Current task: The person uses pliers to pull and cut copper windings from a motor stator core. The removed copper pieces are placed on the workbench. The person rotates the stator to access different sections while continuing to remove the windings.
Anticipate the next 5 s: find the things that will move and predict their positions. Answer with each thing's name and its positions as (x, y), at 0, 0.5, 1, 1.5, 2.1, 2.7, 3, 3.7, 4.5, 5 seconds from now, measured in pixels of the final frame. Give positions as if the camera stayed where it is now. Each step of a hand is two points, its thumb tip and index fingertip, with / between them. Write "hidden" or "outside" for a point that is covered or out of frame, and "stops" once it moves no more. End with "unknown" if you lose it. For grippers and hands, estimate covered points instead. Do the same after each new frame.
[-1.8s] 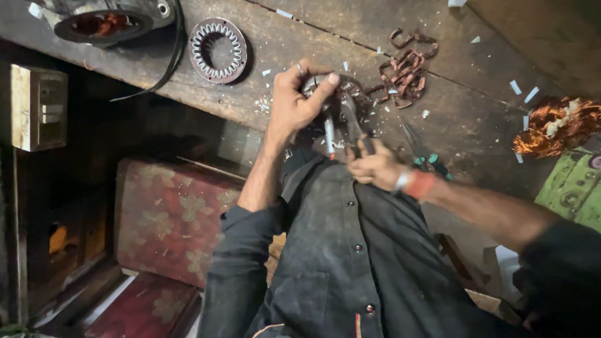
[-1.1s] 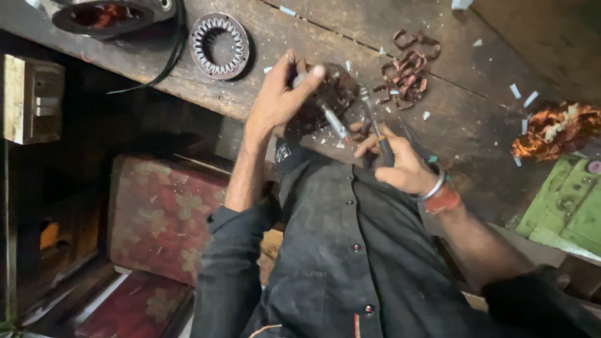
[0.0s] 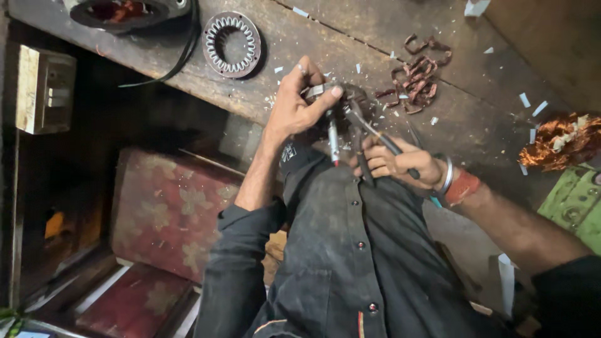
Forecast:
copper-wound stator with metal shaft: (332, 111) (338, 101) (344, 96) (343, 98) (342, 107) (344, 112) (347, 107) (346, 104) (344, 106) (344, 109)
black-handled cutting pliers: (367, 138) (367, 132) (359, 125) (388, 134) (377, 132) (371, 144) (375, 137) (360, 132) (385, 137) (386, 135)
left hand: (340, 88)/(317, 84) (342, 85)/(318, 83) (323, 79)/(307, 83) (346, 76)/(342, 85) (345, 88)/(344, 87) (348, 95)/(340, 93) (362, 86)/(349, 87) (335, 72)/(330, 81) (350, 83)/(322, 85) (348, 92)/(321, 94)
right hand: (395, 168)/(366, 147) (386, 165)/(362, 149) (373, 160)/(362, 140) (410, 187)/(378, 160) (424, 167)/(368, 130) (395, 182)/(366, 156) (396, 184)/(365, 156) (365, 156)/(360, 141) (419, 181)/(382, 161) (427, 163)/(369, 136)

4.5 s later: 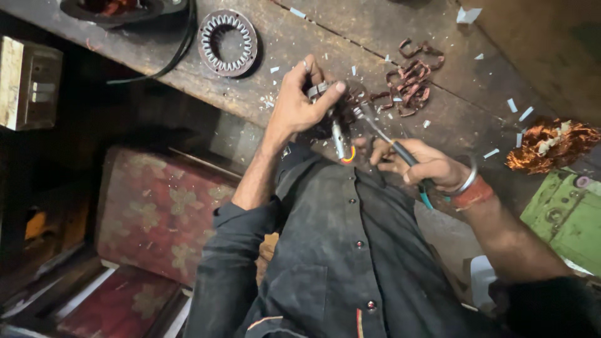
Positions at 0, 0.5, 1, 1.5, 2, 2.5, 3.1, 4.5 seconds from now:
copper-wound stator with metal shaft: (335, 107) (336, 110) (338, 114) (335, 114) (342, 123) (337, 102) (335, 86) (330, 96)
black-handled cutting pliers: (377, 137) (377, 135) (372, 138) (369, 142) (379, 147) (367, 130) (463, 138) (468, 134)
left hand: (341, 84)/(314, 86) (339, 93)/(313, 95) (344, 96)/(316, 98) (348, 93)/(318, 92) (356, 104)/(327, 104) (343, 76)/(316, 79) (316, 54)/(303, 67) (335, 76)/(318, 72)
right hand: (410, 180)/(374, 161) (418, 162)/(360, 136) (415, 168)/(360, 134) (400, 186)/(370, 175) (393, 174)/(378, 155) (385, 166)/(361, 157) (499, 135)/(491, 116) (454, 125)/(453, 119)

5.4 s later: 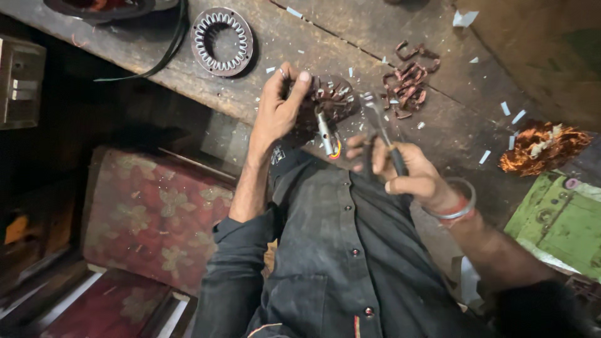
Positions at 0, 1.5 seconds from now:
black-handled cutting pliers: (380, 141) (351, 149)
left hand: (307, 79)/(295, 91) (329, 93)/(310, 94)
right hand: (390, 188)/(380, 175) (366, 189)/(350, 168)

